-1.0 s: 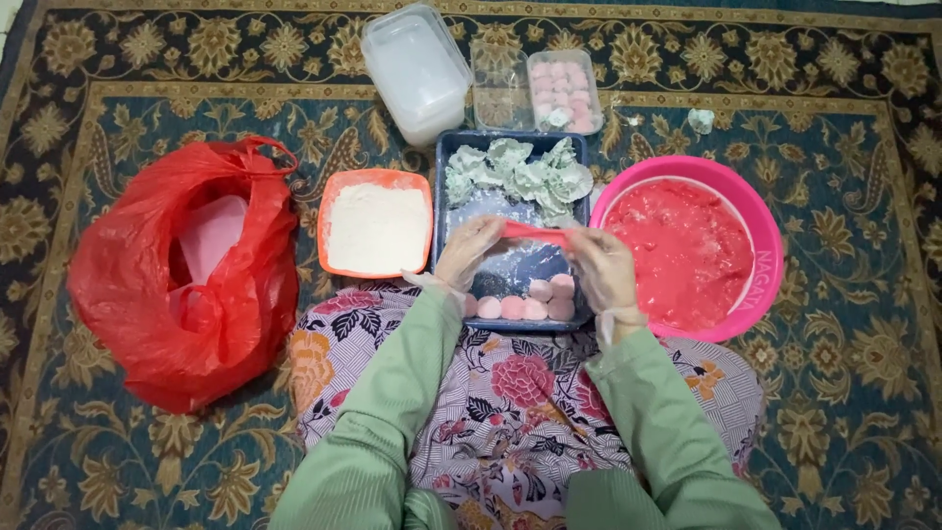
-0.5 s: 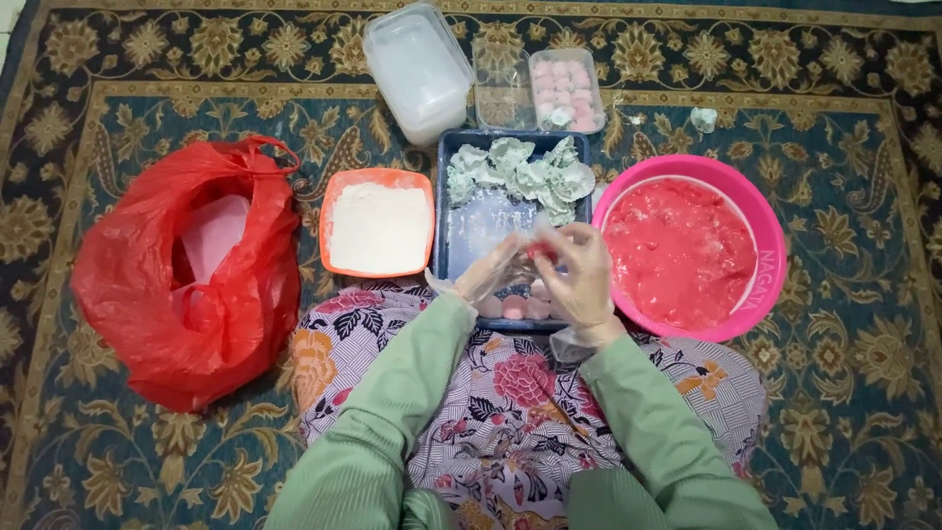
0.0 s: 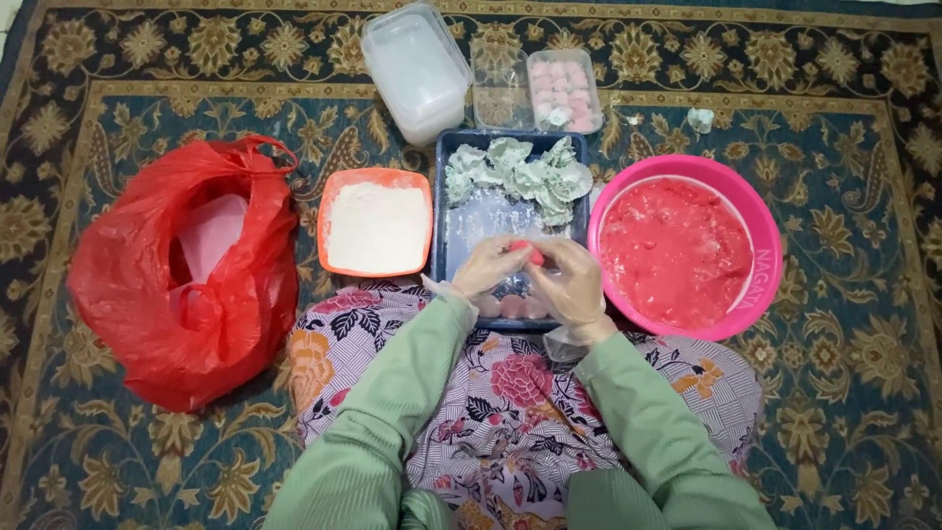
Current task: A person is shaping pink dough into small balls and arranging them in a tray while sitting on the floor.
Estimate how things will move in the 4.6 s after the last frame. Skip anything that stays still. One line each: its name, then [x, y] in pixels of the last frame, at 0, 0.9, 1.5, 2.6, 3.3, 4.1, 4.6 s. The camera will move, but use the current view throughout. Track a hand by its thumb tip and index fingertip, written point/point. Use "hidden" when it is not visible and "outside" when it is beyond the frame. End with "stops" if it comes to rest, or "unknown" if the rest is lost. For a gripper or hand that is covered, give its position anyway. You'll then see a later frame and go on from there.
piece of pink dough: [527, 252] [536, 233] [530, 255] [540, 249] [523, 233] [532, 233] [520, 243]
left hand: [532, 244]/[535, 244] [529, 225]/[552, 223] [529, 240]/[535, 245] [532, 221]/[557, 237] [519, 220]/[524, 223] [534, 231]/[543, 226] [521, 252]/[538, 242]
right hand: [518, 259]/[523, 251] [545, 244]/[548, 220] [516, 263]/[522, 239] [524, 261]/[537, 230] [538, 244]/[548, 236] [567, 241]/[553, 222] [537, 245]/[546, 219]

